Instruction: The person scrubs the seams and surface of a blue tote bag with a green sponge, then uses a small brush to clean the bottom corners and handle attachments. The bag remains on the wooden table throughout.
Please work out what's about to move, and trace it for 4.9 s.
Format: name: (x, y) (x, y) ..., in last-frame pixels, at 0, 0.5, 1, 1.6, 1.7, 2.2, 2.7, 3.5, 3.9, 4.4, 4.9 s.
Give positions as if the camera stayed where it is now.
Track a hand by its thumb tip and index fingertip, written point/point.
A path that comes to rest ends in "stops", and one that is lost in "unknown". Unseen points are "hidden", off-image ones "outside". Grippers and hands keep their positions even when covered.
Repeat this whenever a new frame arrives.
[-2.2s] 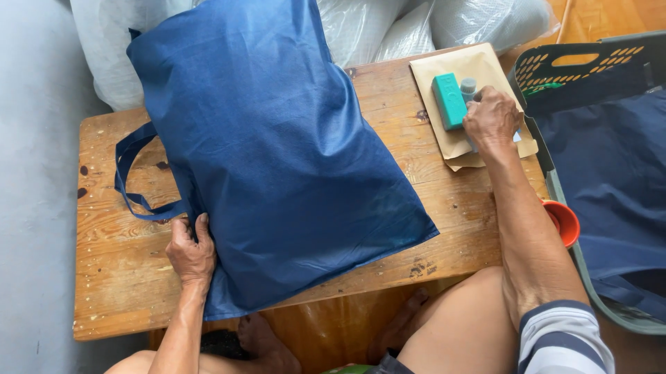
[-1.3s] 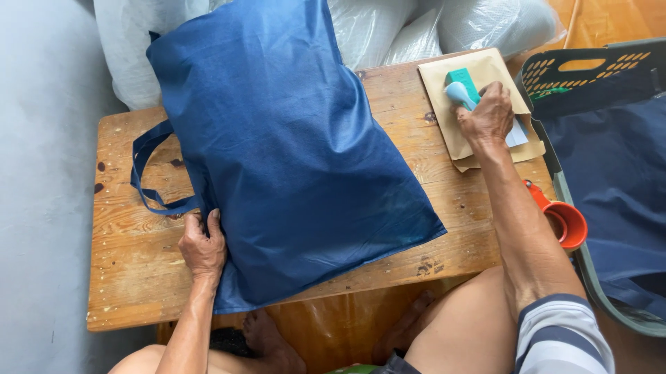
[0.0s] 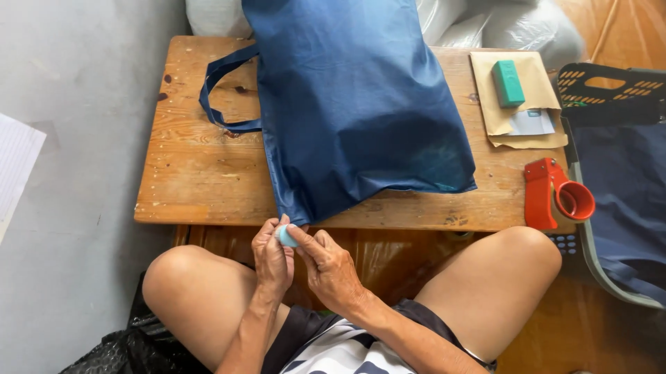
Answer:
small light blue brush: (289, 237) (306, 222) (293, 223) (306, 217) (300, 219) (294, 228) (307, 224) (356, 206) (372, 201) (379, 203) (387, 202)
left hand: (284, 217)/(283, 234) (286, 216)/(291, 226) (277, 216)/(284, 226) (281, 207)/(283, 208) (283, 209)/(283, 208) (279, 218)/(281, 214) (294, 214)/(304, 219) (299, 197)/(320, 201) (317, 199)/(331, 200) (316, 197)/(335, 206) (336, 203)/(346, 209)
right hand: (301, 248)/(290, 227) (317, 231)/(306, 214) (305, 233)/(295, 215) (314, 227)/(306, 209) (307, 230)/(299, 211) (301, 237)/(292, 218) (308, 233)/(301, 213) (359, 214)/(356, 193) (374, 210)/(373, 190) (381, 211)/(381, 190) (390, 211)/(390, 190)

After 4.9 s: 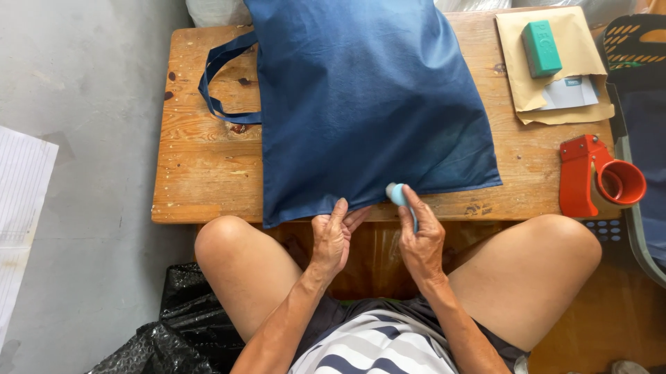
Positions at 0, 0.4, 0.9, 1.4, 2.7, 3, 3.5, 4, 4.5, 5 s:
blue tote bag: (364, 88) (359, 98) (363, 96) (365, 94) (365, 91) (369, 91) (365, 93) (366, 90) (340, 85) (358, 84)
small light blue brush: (401, 197) (372, 220) (397, 216) (434, 208) (444, 210) (477, 209) (463, 210) (484, 211) (509, 208) (482, 159)
left hand: (346, 199)/(357, 205) (342, 210)/(356, 209) (342, 203)/(366, 217) (376, 202)/(398, 207) (414, 196)/(431, 202) (422, 193)/(442, 202) (430, 194)/(448, 198) (419, 193)/(440, 202) (228, 203)/(221, 203) (320, 117)/(262, 94)
right hand: (404, 206)/(403, 184) (374, 230)/(372, 207) (399, 225)/(398, 204) (435, 217)/(438, 195) (443, 220)/(448, 198) (478, 218)/(486, 197) (461, 219)/(469, 198) (486, 220)/(496, 202) (496, 212)/(527, 199) (461, 157)/(468, 164)

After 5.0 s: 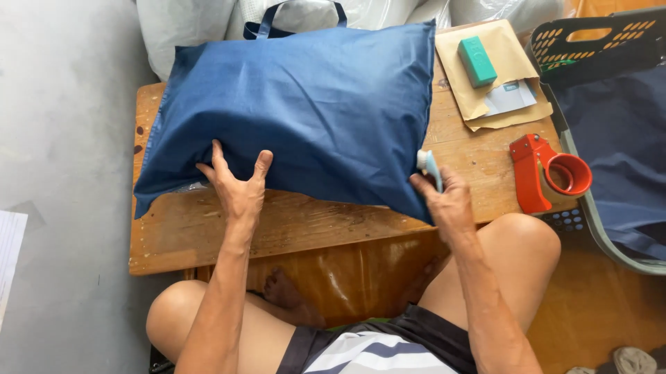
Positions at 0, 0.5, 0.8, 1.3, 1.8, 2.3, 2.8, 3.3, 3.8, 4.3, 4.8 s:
blue tote bag: (302, 116) (316, 101) (319, 117) (324, 122) (325, 123) (324, 127) (323, 127) (326, 129) (327, 132) (323, 136) (321, 136)
small light blue brush: (431, 168) (359, 208) (342, 229) (345, 240) (337, 252) (373, 234) (361, 237) (348, 247) (356, 241) (365, 237) (377, 232)
left hand: (270, 151)/(214, 137) (254, 123)/(222, 125) (293, 217)/(298, 213) (298, 269)/(304, 276) (299, 271)/(299, 278) (287, 274)/(295, 278) (305, 261)/(308, 246) (301, 257)/(307, 249) (312, 254)/(325, 246) (306, 253)/(322, 245) (326, 243)/(344, 237)
right hand: (411, 169)/(420, 174) (337, 218)/(346, 223) (326, 242)/(338, 250) (353, 251)/(352, 238) (342, 261)/(340, 250) (379, 246)/(380, 234) (366, 244)/(362, 233) (356, 256)/(352, 243) (360, 249)/(358, 238) (368, 244)/(367, 233) (379, 240)/(379, 227)

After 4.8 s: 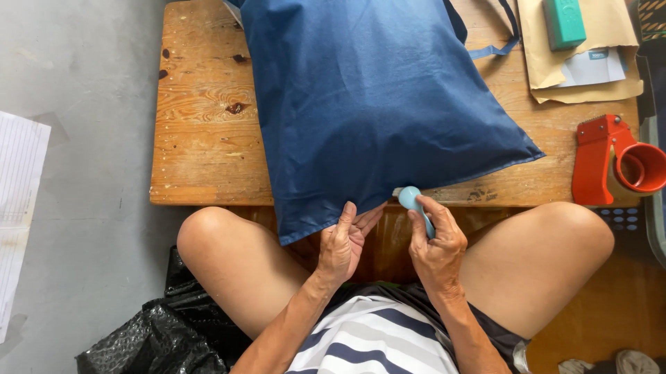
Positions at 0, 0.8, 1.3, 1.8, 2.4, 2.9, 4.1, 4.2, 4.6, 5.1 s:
small light blue brush: (412, 202) (421, 197) (422, 191) (389, 205) (374, 239) (338, 226) (393, 212) (398, 161) (385, 195) (398, 173)
left hand: (353, 204)/(373, 201) (357, 204)/(376, 203) (373, 205)/(388, 199) (361, 204)/(380, 196) (364, 211)/(382, 223) (372, 222)/(384, 226) (366, 214)/(375, 200) (366, 216)/(378, 205) (364, 217)/(378, 208) (366, 211)/(383, 202)
right hand: (413, 210)/(415, 196) (421, 208)/(428, 194) (425, 200)/(428, 185) (397, 210)/(393, 197) (367, 255)/(379, 230) (337, 236)/(355, 224) (395, 220)/(395, 200) (398, 174)/(403, 145) (391, 205)/(383, 181) (402, 189)/(398, 160)

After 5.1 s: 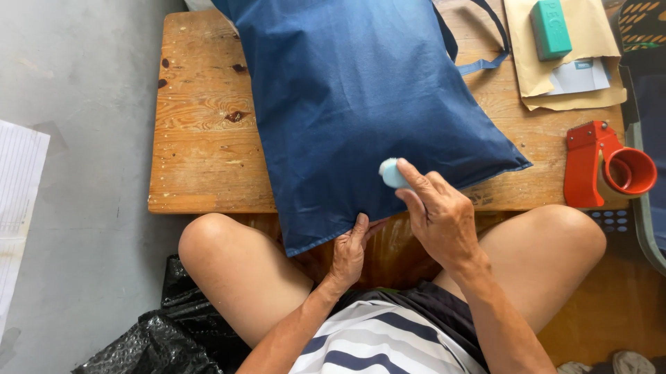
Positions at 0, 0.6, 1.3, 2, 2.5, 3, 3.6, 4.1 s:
small light blue brush: (395, 175) (387, 214) (452, 201) (399, 213) (442, 205) (456, 204) (426, 211) (462, 205)
left hand: (364, 214)/(379, 204) (361, 212)/(379, 205) (354, 208)/(376, 201) (366, 207)/(384, 207) (380, 205)/(395, 196) (386, 200)/(407, 194) (409, 193)/(429, 194) (406, 197)/(433, 196)
right hand: (400, 190)/(396, 162) (389, 226)/(389, 204) (450, 210)/(460, 189) (395, 222)/(399, 200) (440, 213)/(448, 193) (453, 212)/(463, 191) (422, 218)/(430, 197) (458, 213)/(468, 194)

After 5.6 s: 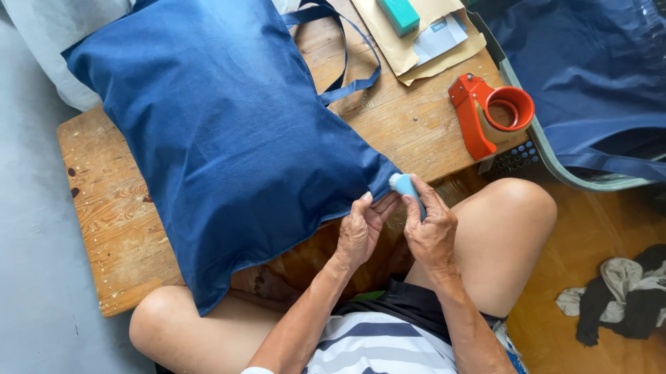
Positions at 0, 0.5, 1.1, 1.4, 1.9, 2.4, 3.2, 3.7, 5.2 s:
blue tote bag: (227, 133) (226, 135) (201, 134) (211, 120) (240, 84) (220, 100) (207, 99) (206, 100) (206, 108)
small light blue brush: (407, 189) (400, 184) (326, 205) (277, 286) (341, 124) (338, 140) (358, 108) (273, 219) (219, 252)
left hand: (370, 192)/(390, 179) (360, 200)/(385, 189) (215, 231)/(248, 211) (136, 217)/(167, 230) (124, 143)/(123, 161) (282, 178)/(266, 163) (166, 261)/(144, 255) (205, 247)/(209, 254) (200, 254)/(199, 268)
right hand: (406, 194)/(412, 176) (403, 194)/(408, 176) (313, 218)/(311, 215) (282, 301)/(288, 296) (338, 137)/(346, 141) (326, 159)/(338, 156) (339, 116)/(364, 121) (269, 230)/(278, 223) (218, 263)/(235, 258)

